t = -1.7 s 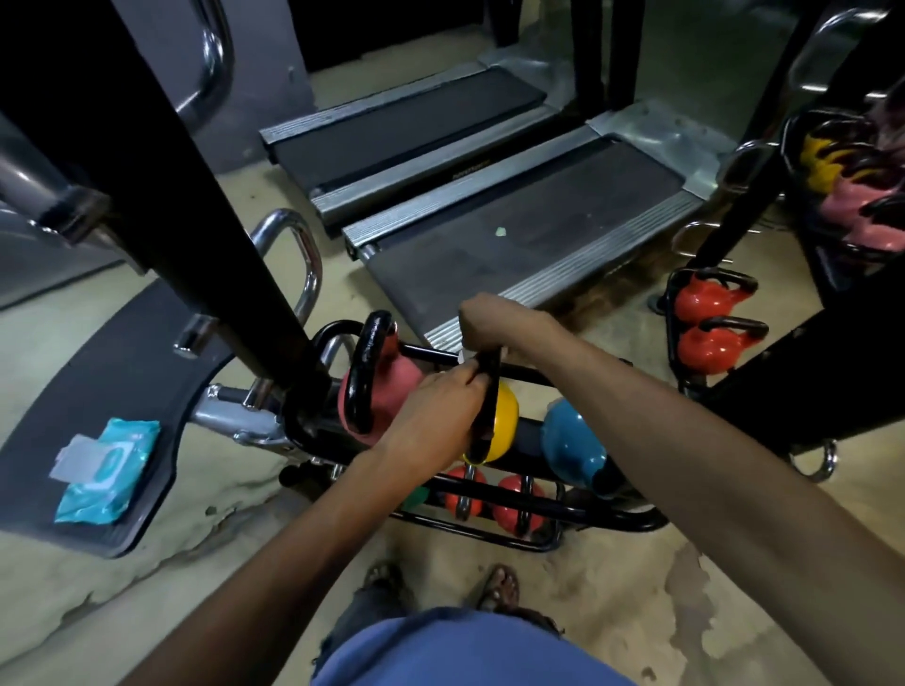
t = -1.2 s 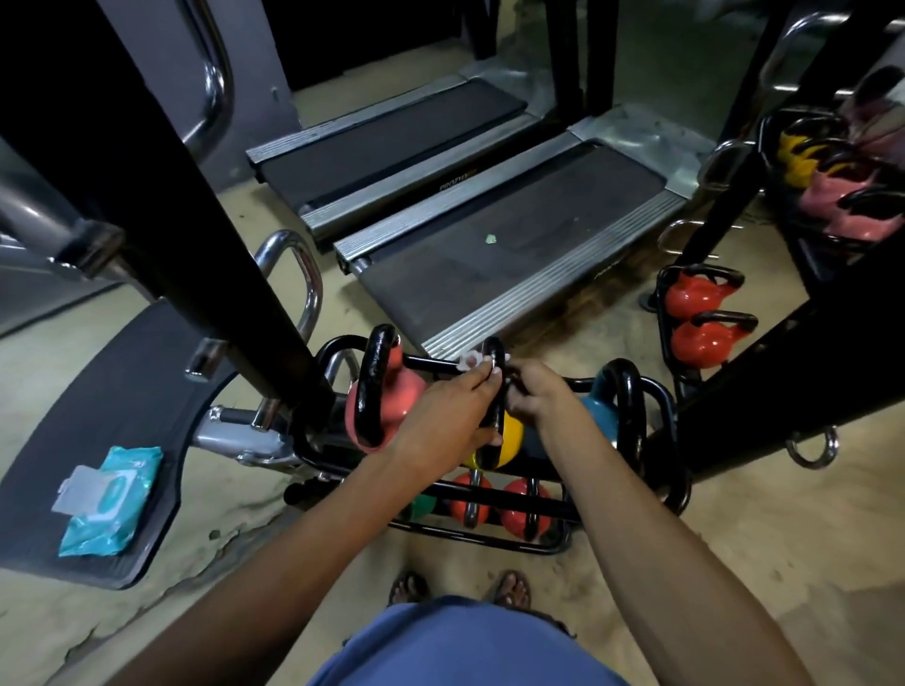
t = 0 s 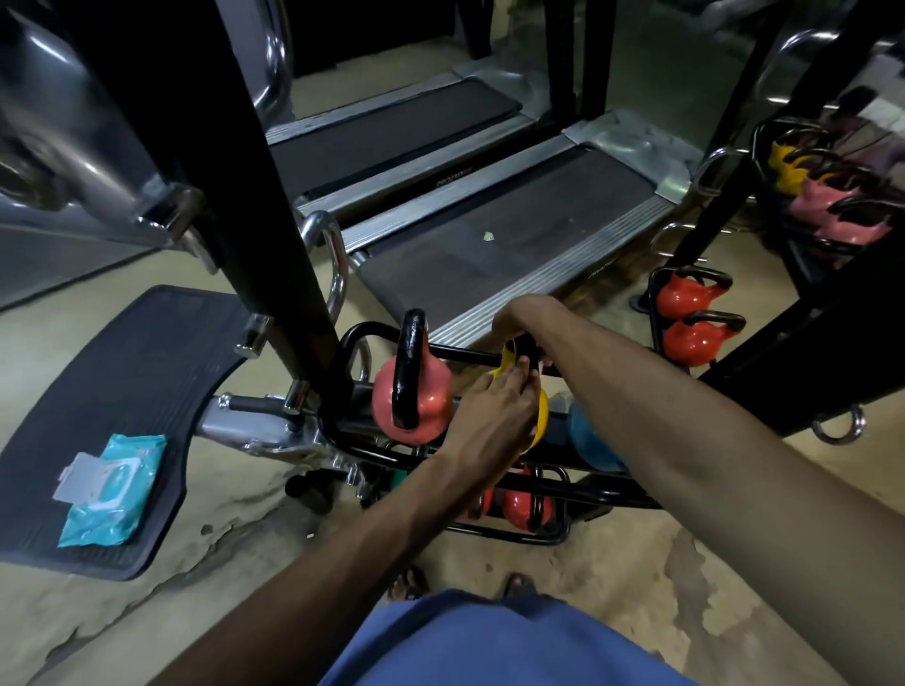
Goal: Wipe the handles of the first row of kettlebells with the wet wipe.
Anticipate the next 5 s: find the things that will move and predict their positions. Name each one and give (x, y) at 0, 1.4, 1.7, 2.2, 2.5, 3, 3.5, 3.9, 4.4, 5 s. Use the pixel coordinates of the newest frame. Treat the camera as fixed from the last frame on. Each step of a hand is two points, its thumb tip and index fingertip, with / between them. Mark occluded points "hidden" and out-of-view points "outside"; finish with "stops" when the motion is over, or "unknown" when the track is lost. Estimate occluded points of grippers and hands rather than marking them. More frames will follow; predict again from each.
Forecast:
white wet wipe: hidden (518, 340) (525, 326) (504, 355) (507, 397) (537, 351) (546, 349) (522, 411) (531, 416) (541, 422)
left hand: (521, 435)/(524, 376) (528, 408)/(529, 340) (525, 407)/(535, 361) (518, 453)/(542, 414) (504, 425)/(517, 408) (523, 359)/(529, 345) (535, 397)/(538, 325) (517, 357)/(531, 331) (529, 368)/(524, 347) (537, 403)/(522, 343)
right hand: (512, 331)/(527, 347) (532, 348)/(522, 344) (536, 335)/(521, 331) (513, 346)/(524, 355) (516, 385)/(521, 386) (531, 382)/(527, 353) (542, 352)/(517, 350) (540, 438)/(537, 406) unknown

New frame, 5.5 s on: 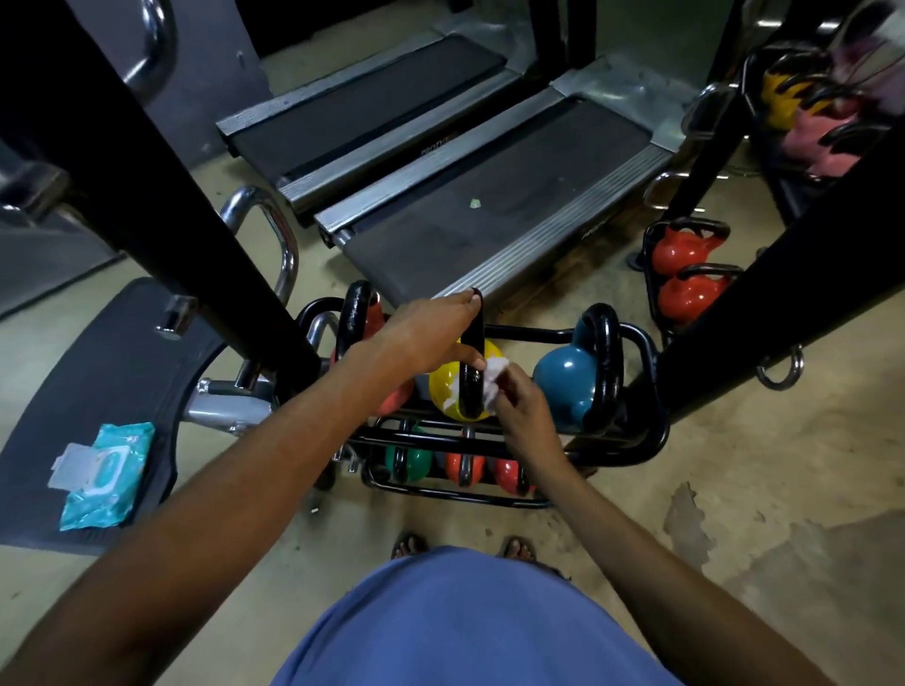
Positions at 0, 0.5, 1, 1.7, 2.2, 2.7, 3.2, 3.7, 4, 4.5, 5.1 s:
white wet wipe: (492, 378) (474, 423) (495, 369) (430, 395) (426, 411) (489, 353) (482, 318) (445, 352) (446, 349) (442, 318) (467, 317)
left hand: (482, 365)/(474, 295) (479, 366)/(471, 304) (482, 363)/(477, 291) (482, 361)/(466, 318) (479, 354)/(467, 318) (469, 395)/(474, 312) (459, 404)/(473, 366) (454, 447)/(480, 404) (465, 432)/(483, 390) (464, 402)/(486, 359) (476, 375)/(485, 324)
right hand: (487, 388)/(477, 384) (487, 422)/(493, 425) (491, 401)/(480, 393) (478, 408)/(489, 413) (467, 411)/(470, 410) (491, 358)/(472, 363) (482, 347)/(473, 340) (450, 345)/(463, 344) (441, 340)/(467, 336) (463, 300)/(467, 304) (463, 276)/(467, 275)

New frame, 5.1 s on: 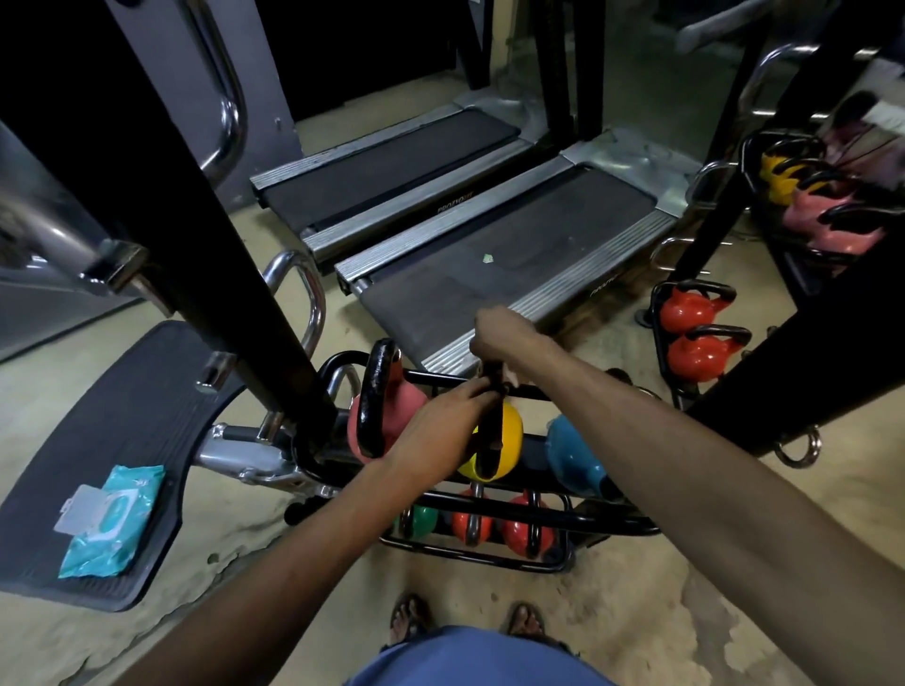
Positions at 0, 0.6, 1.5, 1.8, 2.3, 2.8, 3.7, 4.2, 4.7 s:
white wet wipe: (485, 377) (507, 375) (467, 386) (488, 364) (509, 391) (502, 401) (465, 395) (486, 402) (492, 348)
left hand: (494, 437)/(504, 386) (495, 438)/(497, 355) (490, 497)/(488, 441) (488, 494)/(489, 433) (485, 496)/(487, 433) (481, 497)/(488, 435) (477, 512)/(491, 460) (478, 509)/(486, 465) (492, 458)/(487, 378)
right hand: (482, 337)/(485, 336) (501, 373)/(494, 370) (484, 422)/(471, 411) (492, 390)/(487, 385) (514, 402)/(501, 379) (507, 402)/(493, 413) (473, 390)/(483, 391) (487, 422)/(485, 410) (495, 341)/(496, 357)

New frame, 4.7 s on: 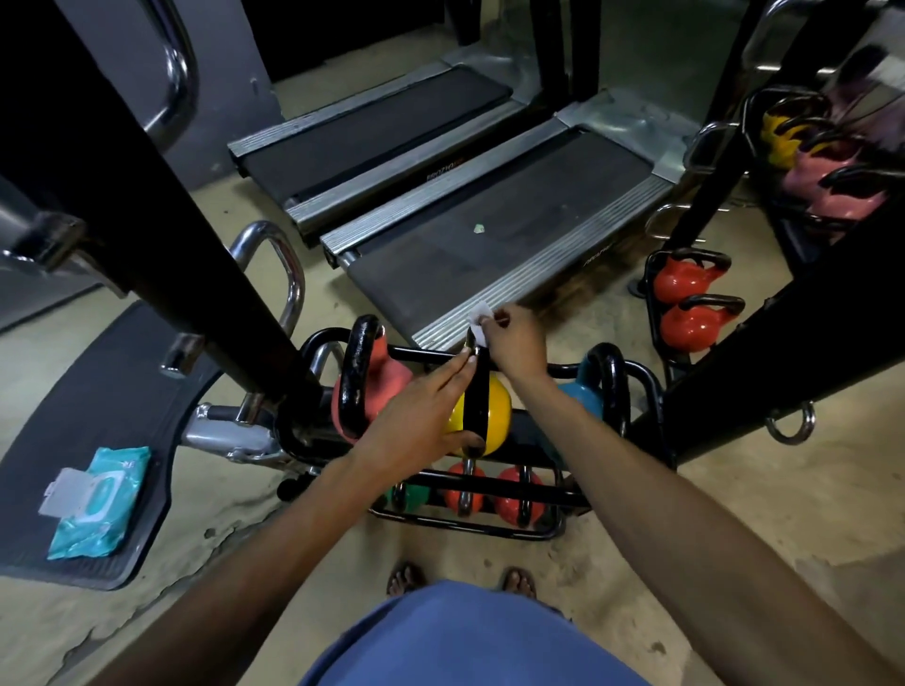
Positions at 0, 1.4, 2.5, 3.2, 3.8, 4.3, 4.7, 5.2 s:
white wet wipe: (479, 324) (473, 362) (481, 452) (582, 357) (596, 369) (595, 339) (605, 397) (630, 358)
left hand: (479, 438)/(474, 356) (468, 333)/(481, 331) (494, 367)/(488, 342) (607, 441)/(627, 384) (625, 427)/(628, 376) (599, 459)/(627, 399) (584, 444)/(593, 419) (598, 398)/(605, 360)
right hand: (482, 316)/(484, 333) (490, 362)/(473, 363) (505, 461)/(497, 464) (584, 355)/(591, 357) (608, 364)/(580, 373) (596, 339)/(593, 347) (622, 426)/(612, 400) (640, 369)/(621, 383)

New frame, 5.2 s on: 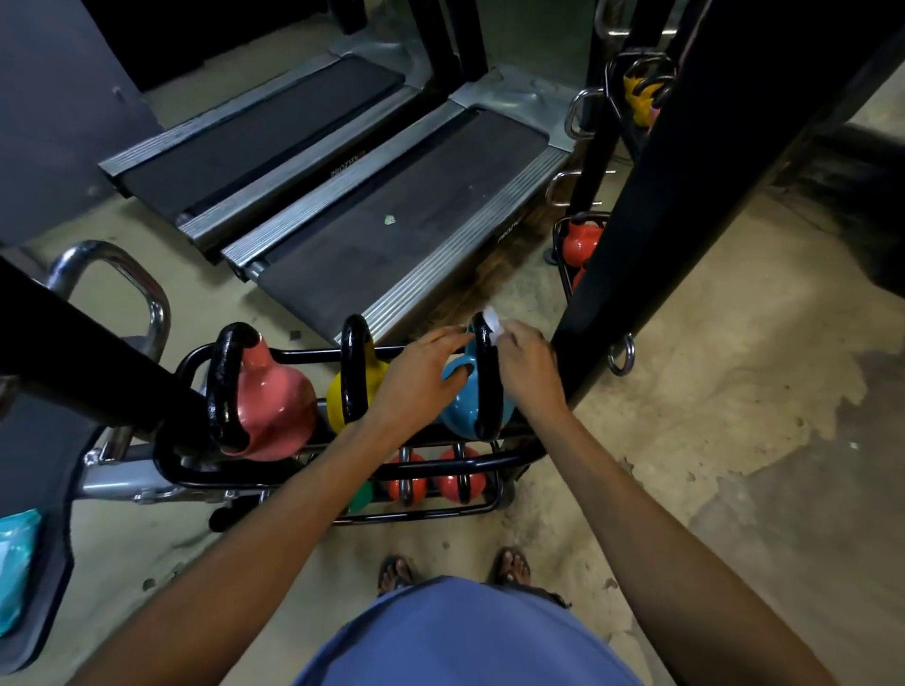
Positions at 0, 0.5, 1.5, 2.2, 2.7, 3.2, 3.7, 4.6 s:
white wet wipe: (492, 322) (505, 324) (487, 416) (506, 344) (504, 325) (498, 387) (467, 420) (503, 401)
left hand: (469, 366)/(473, 328) (462, 321)/(485, 316) (497, 360)/(484, 330) (494, 385)/(480, 313) (493, 385)/(482, 315) (490, 363)/(499, 330) (489, 366)/(502, 327) (485, 369)/(498, 327)
right hand: (503, 331)/(488, 347) (477, 391)/(477, 366) (497, 413)/(494, 401) (505, 361)/(491, 365) (494, 328)/(482, 329) (504, 402)/(497, 391) (483, 434)/(477, 431) (490, 405)/(480, 396)

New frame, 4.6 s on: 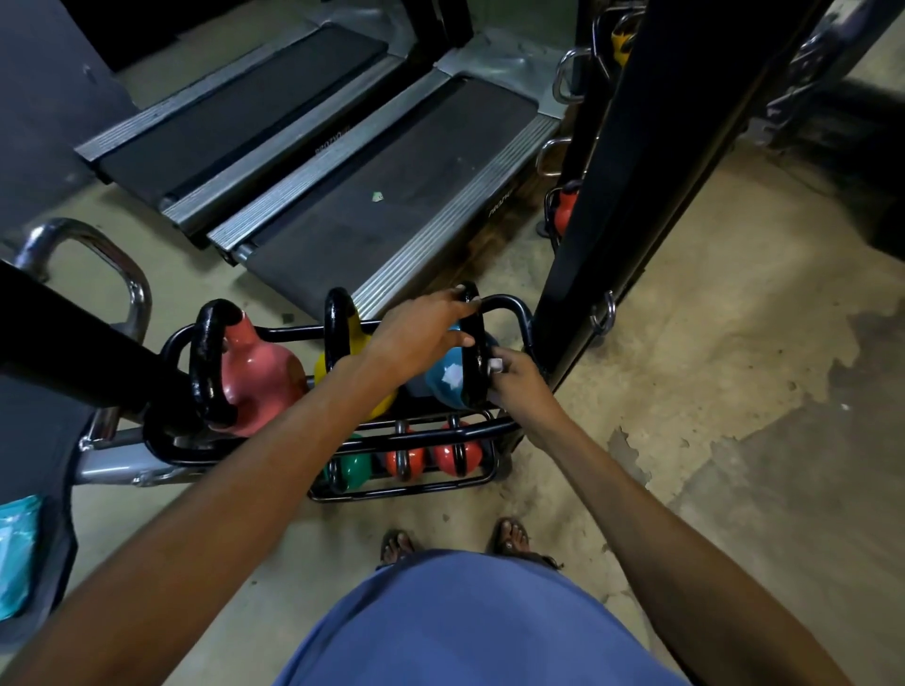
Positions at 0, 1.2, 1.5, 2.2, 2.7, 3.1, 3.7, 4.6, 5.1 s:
white wet wipe: (488, 368) (453, 280) (436, 303) (464, 299) (486, 296) (487, 303) (442, 290) (464, 332) (477, 358)
left hand: (469, 336)/(482, 294) (454, 393)/(476, 339) (466, 398)/(476, 347) (473, 386)/(482, 331) (479, 344)/(475, 292) (475, 346)/(473, 291) (447, 349)/(436, 299) (482, 320)/(487, 294) (479, 325)/(488, 293)
right hand: (476, 372)/(465, 364) (460, 279)/(450, 281) (448, 302)/(447, 302) (455, 275)/(464, 281) (483, 294)/(461, 308) (485, 299)/(465, 300) (465, 298)/(458, 294) unknown

